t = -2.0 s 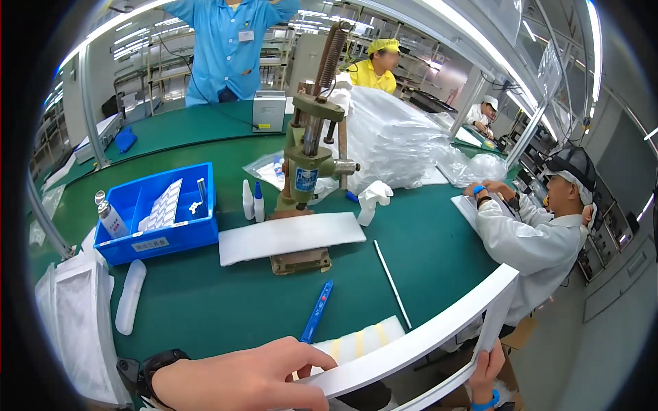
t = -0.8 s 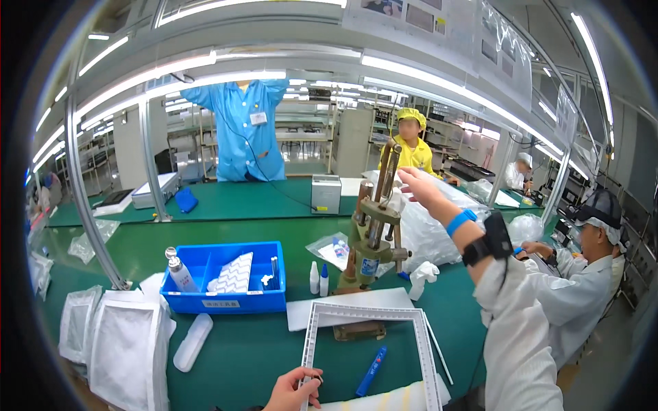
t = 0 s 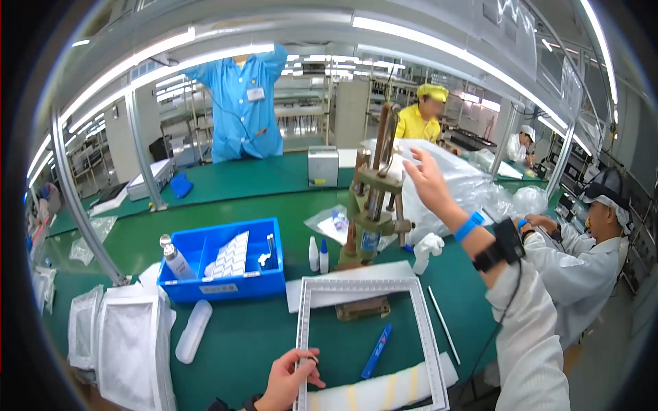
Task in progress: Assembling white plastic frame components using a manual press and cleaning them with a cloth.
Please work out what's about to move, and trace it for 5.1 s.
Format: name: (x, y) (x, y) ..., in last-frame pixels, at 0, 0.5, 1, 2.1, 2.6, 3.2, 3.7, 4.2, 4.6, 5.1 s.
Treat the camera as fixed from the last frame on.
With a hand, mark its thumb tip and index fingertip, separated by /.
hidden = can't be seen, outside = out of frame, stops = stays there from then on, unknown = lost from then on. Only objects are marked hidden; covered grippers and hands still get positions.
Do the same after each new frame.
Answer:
white rectangular plastic frame: (366, 347) (367, 353) (381, 355) (375, 340) (376, 342) (364, 347) stops
cloth-wrapped press lever: (397, 173) (397, 173) (397, 173) (397, 173) (397, 173) (397, 173) (394, 174) (398, 172) (425, 221) (422, 253)
left hand: (313, 364)/(316, 360) (310, 365)/(313, 363) (318, 378)/(322, 377) outside (341, 286)/(337, 281) (353, 276)/(351, 271) (354, 278)/(351, 273) (353, 280)/(350, 274) (357, 276)/(350, 274) (358, 277)/(351, 271)
right hand: (408, 165)/(408, 156) (446, 351)/(445, 339) (445, 339)/(442, 326) (451, 340)/(445, 324) (442, 351)/(439, 334) (452, 316)/(451, 298) (391, 141)/(399, 132) (395, 129)/(398, 128) (434, 195)/(439, 188) (435, 257)/(444, 248)

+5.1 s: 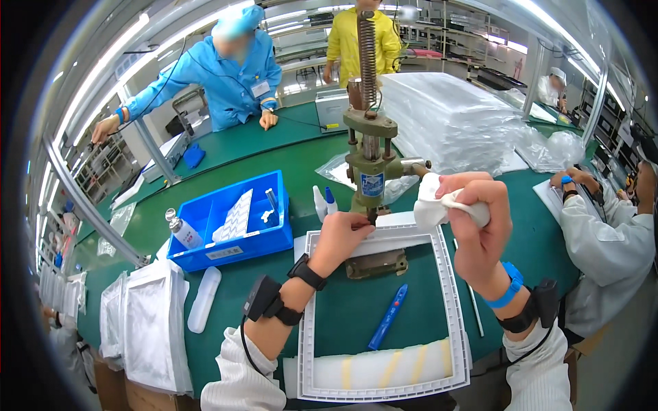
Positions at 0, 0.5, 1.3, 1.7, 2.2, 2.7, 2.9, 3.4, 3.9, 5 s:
cloth-wrapped press lever: (432, 200) (433, 204) (432, 215) (426, 220) (425, 219) (424, 219) (419, 220) (420, 218) (442, 135) (401, 101)
left hand: (372, 228)/(365, 221) (371, 227)/(366, 222) (372, 227)/(366, 223) (372, 228)/(366, 225) (372, 229)/(367, 223) (373, 228)/(369, 223) (370, 230)/(366, 225) (372, 228)/(368, 223) (376, 224)/(373, 219) (347, 233)/(345, 228)
right hand: (449, 205)/(460, 194) (451, 220)/(457, 212) (437, 270)/(424, 272) (427, 284)/(432, 284) (416, 286)/(423, 285) (415, 283)/(421, 283) (412, 286)/(418, 284) (413, 283)/(419, 282) (446, 81)/(430, 89) (466, 362)/(476, 355)

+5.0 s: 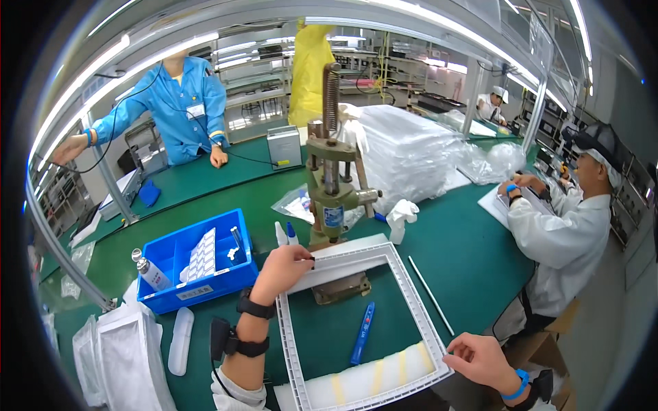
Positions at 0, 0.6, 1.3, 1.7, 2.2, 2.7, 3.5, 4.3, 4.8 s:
white rectangular plastic frame: (358, 327) (386, 337) (360, 325) (350, 313) stops
cloth-wrapped press lever: (354, 139) (354, 139) (354, 139) (354, 139) (354, 139) (354, 139) (355, 143) (374, 144) (394, 162)
left hand: (311, 262)/(308, 258) (317, 281)/(313, 277) (281, 370)/(279, 364) (286, 366)/(284, 361) (291, 365)/(288, 361) (328, 279)/(326, 273) (324, 256)/(321, 251) (325, 257)/(320, 253) (328, 253)/(321, 247)
right hand: (445, 358)/(452, 351) (483, 333)/(488, 331) (396, 252)/(395, 246) (379, 250)/(377, 244) (387, 254)/(388, 248) (384, 133)/(381, 130) (340, 97)/(341, 102) (373, 100)/(373, 99) (393, 129)/(391, 120)

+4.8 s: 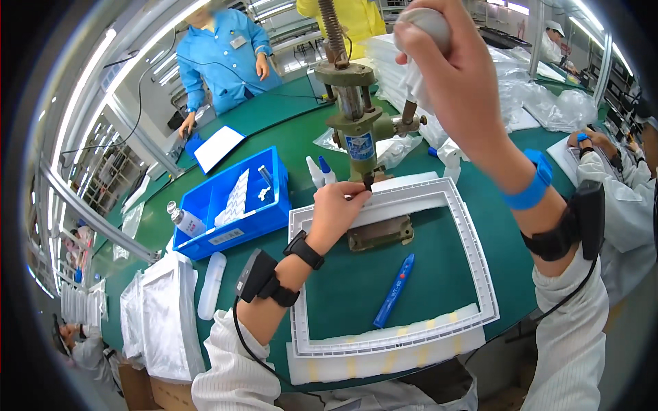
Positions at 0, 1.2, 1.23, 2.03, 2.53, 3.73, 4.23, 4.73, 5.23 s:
cloth-wrapped press lever: (417, 74) (437, 122) (436, 122) (436, 172) (441, 136) (433, 172) (440, 178) (437, 182) (433, 188)
right hand: (409, 30)/(409, 23) (433, 103)/(443, 85) (434, 104)/(445, 86) (439, 220)/(446, 216) (447, 135)/(445, 121) (450, 248)/(426, 251) (429, 254)/(444, 251) (424, 256)/(440, 255) (412, 249)/(428, 250)

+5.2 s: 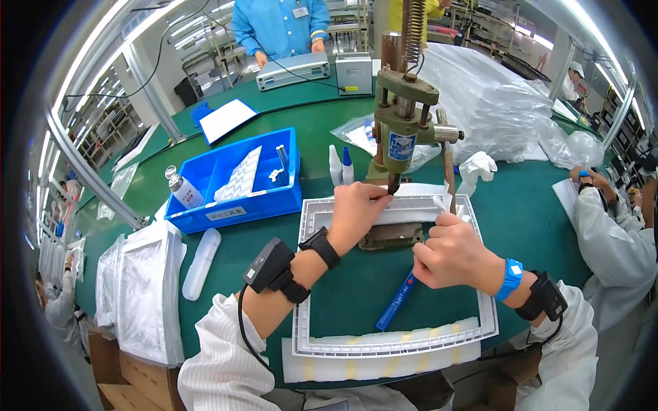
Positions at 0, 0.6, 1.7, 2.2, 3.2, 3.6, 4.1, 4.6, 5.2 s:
cloth-wrapped press lever: (448, 200) (449, 199) (447, 197) (450, 197) (465, 73) (438, 74) (434, 71) (439, 70) (436, 76)
right hand: (424, 257)/(439, 260) (424, 257)/(439, 260) (421, 253)/(436, 257) (423, 256)/(438, 259) (475, 12)/(458, 23) (448, 58)/(435, 67) (445, 87)/(453, 101) (437, 74)/(457, 80) (484, 165)/(488, 171)

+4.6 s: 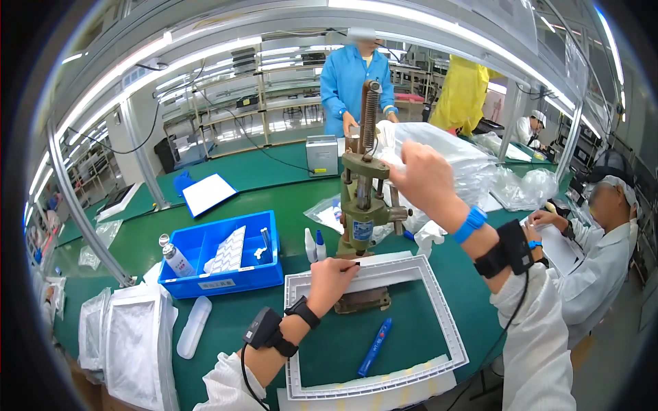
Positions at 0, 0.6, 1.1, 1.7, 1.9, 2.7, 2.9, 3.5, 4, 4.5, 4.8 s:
white rectangular plastic frame: (372, 327) (368, 327) (364, 329) (369, 331) (375, 343) (372, 342) stops
left hand: (356, 267)/(353, 264) (355, 267)/(351, 263) (339, 262)/(334, 261) (288, 279)/(290, 281) (275, 291)/(281, 291) outside outside (284, 288)/(289, 288) (289, 283)/(295, 282) (286, 281)/(292, 281) (282, 280)/(288, 279)
right hand: (389, 162)/(406, 164) (430, 233)/(435, 236) (469, 358)/(462, 354) (473, 350)/(466, 348) (487, 349)/(478, 350) (427, 268)/(420, 262) (433, 282)/(426, 274) (432, 311)/(430, 293) (433, 309)/(429, 293) stops

